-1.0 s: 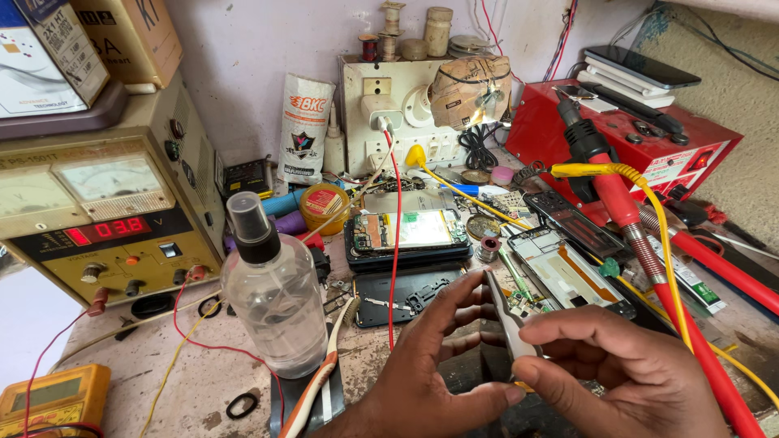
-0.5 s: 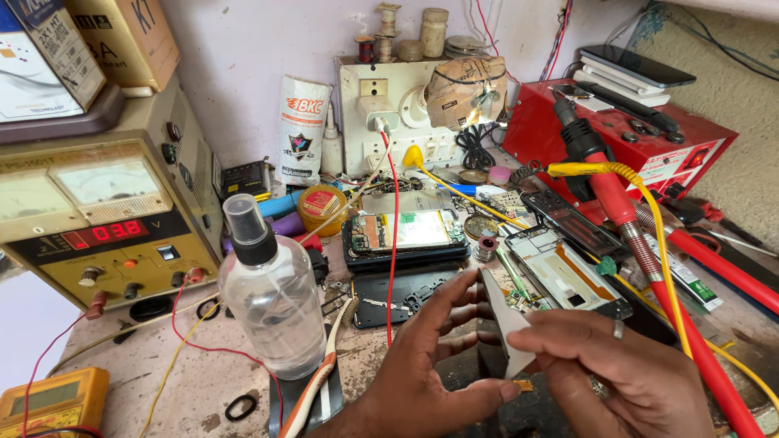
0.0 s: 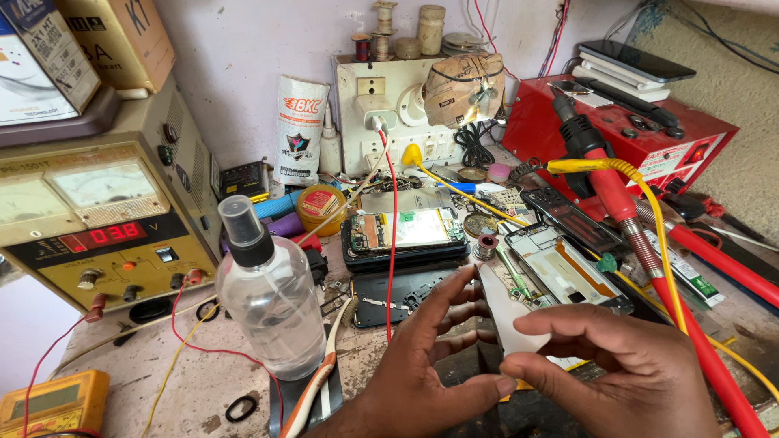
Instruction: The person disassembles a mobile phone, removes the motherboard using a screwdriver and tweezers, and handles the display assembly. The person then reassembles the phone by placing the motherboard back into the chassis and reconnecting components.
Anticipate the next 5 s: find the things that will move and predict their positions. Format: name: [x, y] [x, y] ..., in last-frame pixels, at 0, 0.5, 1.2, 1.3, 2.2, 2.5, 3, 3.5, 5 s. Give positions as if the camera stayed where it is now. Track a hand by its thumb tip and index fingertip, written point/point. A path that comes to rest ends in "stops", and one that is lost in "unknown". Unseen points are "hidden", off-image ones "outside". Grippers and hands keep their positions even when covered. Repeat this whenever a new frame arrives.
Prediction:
black phone display panel: [492, 328] [497, 328] [479, 324] [473, 323] [498, 336] [510, 355] [519, 364] [524, 364] [513, 359]
white display backlight sheet: [511, 321] [513, 323] [531, 320] [543, 320] [535, 333] [540, 358] [549, 370] [553, 369] [544, 372]
left hand: [504, 389]/[471, 268] [509, 395]/[478, 271] [499, 380]/[464, 271] [490, 375]/[458, 269] [509, 399]/[485, 278] [506, 417]/[500, 294] [514, 428]/[509, 300] [519, 432]/[517, 299] [493, 396]/[550, 377]
right hand: [520, 367]/[522, 321] [532, 351]/[533, 326] [516, 351]/[562, 273] [533, 344]/[578, 271] [497, 403]/[508, 325] [509, 413]/[528, 280] [523, 415]/[539, 308] [530, 426]/[539, 315] outside/[560, 397]

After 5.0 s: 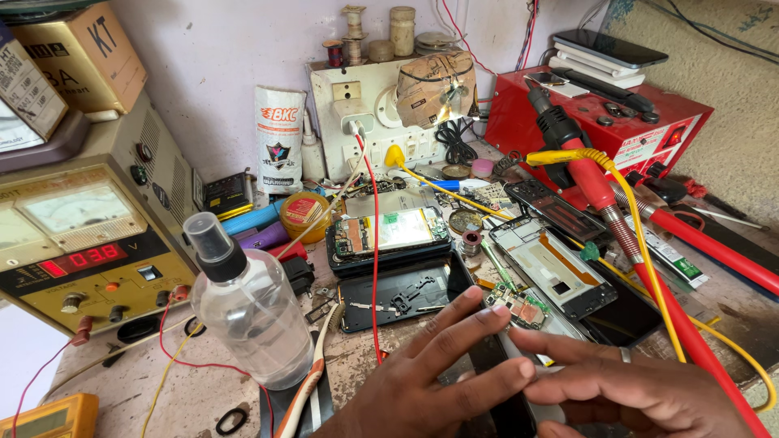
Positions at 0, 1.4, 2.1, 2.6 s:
white display backlight sheet: [526, 365] [527, 356] [523, 361] [524, 338]
left hand: [473, 393]/[522, 372] [496, 406]/[485, 297] [501, 411]/[487, 297] [513, 423]/[479, 284]
right hand: outside/[541, 389] [542, 390]/[532, 355] [543, 431]/[526, 376] [533, 378]/[527, 348]

